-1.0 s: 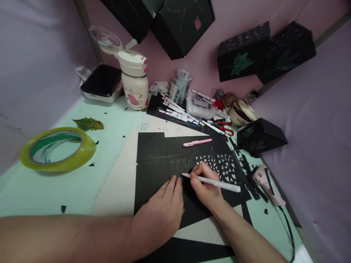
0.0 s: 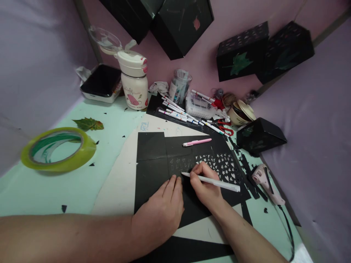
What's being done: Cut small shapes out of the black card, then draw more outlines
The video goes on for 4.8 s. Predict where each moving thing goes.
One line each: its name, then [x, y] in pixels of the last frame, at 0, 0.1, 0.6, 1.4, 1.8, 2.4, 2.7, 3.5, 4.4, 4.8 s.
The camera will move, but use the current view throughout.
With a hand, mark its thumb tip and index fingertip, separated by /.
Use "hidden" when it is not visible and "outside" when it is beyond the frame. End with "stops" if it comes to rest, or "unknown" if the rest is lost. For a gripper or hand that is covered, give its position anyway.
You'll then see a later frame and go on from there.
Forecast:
white pen: [211, 181] [213, 180] [221, 180] [221, 179] [221, 179] [220, 179] [221, 179] [218, 180] stops
left hand: [184, 204]/[182, 185] [184, 204]/[182, 185] [184, 204]/[182, 186] [184, 204]/[182, 187] [183, 205]/[182, 186] [183, 206]/[182, 187] [183, 205]/[182, 187] [177, 204]/[177, 188] [172, 206]/[172, 185] [173, 207]/[172, 186]
right hand: [191, 172]/[197, 179] [193, 171]/[198, 179] [201, 167]/[206, 176] [201, 166]/[207, 175] [201, 166]/[207, 175] [201, 165]/[206, 174] [201, 166]/[206, 175] [200, 167]/[205, 176] [197, 167]/[201, 177] [197, 167]/[201, 177]

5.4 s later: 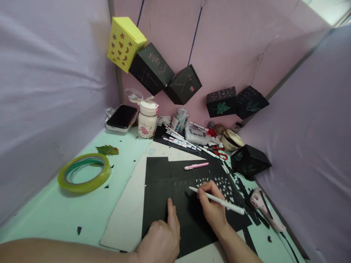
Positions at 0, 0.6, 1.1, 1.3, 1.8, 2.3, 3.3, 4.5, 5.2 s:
white pen: [217, 199] [223, 197] [225, 196] [224, 196] [224, 194] [210, 196] [211, 199] [205, 199] [204, 200]
left hand: [176, 234]/[177, 210] [169, 235]/[178, 213] [174, 236]/[178, 213] [173, 236]/[178, 214] [174, 235]/[177, 213] [175, 235]/[179, 213] stops
right hand: [200, 187]/[204, 197] [209, 182]/[210, 179] [206, 184]/[206, 189] [205, 184]/[204, 185] [201, 190]/[201, 193] [193, 191]/[193, 193] [193, 193]/[192, 196] [189, 194]/[188, 199] [188, 196]/[188, 202]

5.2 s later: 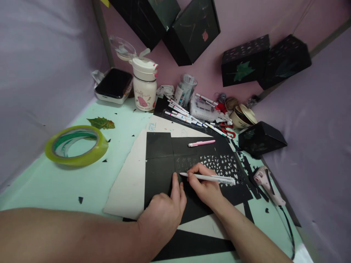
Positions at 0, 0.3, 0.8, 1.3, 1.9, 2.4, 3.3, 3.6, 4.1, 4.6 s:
white pen: [207, 178] [211, 177] [209, 176] [210, 177] [222, 176] [211, 182] [210, 181] [208, 182] [210, 182] [211, 182]
left hand: [175, 204]/[183, 187] [176, 205]/[183, 187] [175, 205]/[183, 186] [175, 205]/[183, 187] [178, 210]/[183, 190] [180, 214]/[183, 194] stops
right hand: [190, 173]/[190, 179] [193, 172]/[193, 179] [192, 170]/[191, 176] [192, 172]/[192, 178] [202, 167]/[201, 174] [193, 176]/[192, 182] [191, 176]/[190, 182] [190, 176]/[189, 181] [192, 175]/[192, 182] [192, 176]/[194, 184]

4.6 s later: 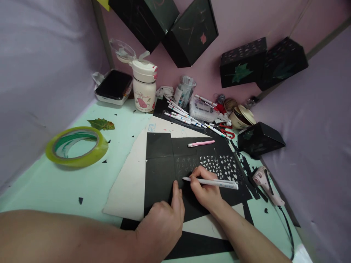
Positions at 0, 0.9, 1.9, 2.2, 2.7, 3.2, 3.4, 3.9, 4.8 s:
white pen: [211, 182] [209, 184] [231, 175] [241, 188] [237, 190] [219, 176] [215, 180] [215, 183] [214, 184]
left hand: [181, 214]/[183, 194] [180, 214]/[182, 193] [177, 214]/[182, 194] [179, 218]/[186, 198] [187, 217]/[193, 194] [188, 220]/[191, 193] [188, 221]/[191, 194] [189, 219]/[190, 195] [188, 217]/[190, 194]
right hand: [192, 177]/[194, 184] [190, 179]/[190, 186] [211, 167]/[208, 167] [218, 176]/[218, 173] [216, 180]/[216, 186] [201, 172]/[201, 174] [198, 174]/[199, 177] [197, 175]/[197, 180] [197, 176]/[197, 181]

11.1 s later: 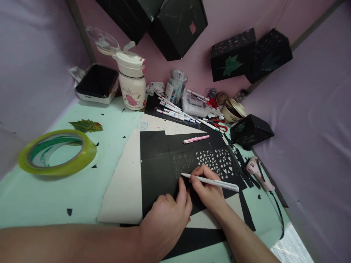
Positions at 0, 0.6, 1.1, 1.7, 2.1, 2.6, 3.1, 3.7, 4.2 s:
white pen: [210, 182] [216, 180] [225, 176] [217, 170] [216, 171] [216, 172] [216, 172] [222, 172] [222, 173]
right hand: [193, 176]/[194, 181] [197, 173]/[199, 180] [205, 171]/[203, 170] [198, 167]/[199, 170] [197, 168]/[199, 172] [197, 169]/[199, 173] [197, 168]/[198, 173] [202, 168]/[200, 170] [201, 169]/[199, 173]

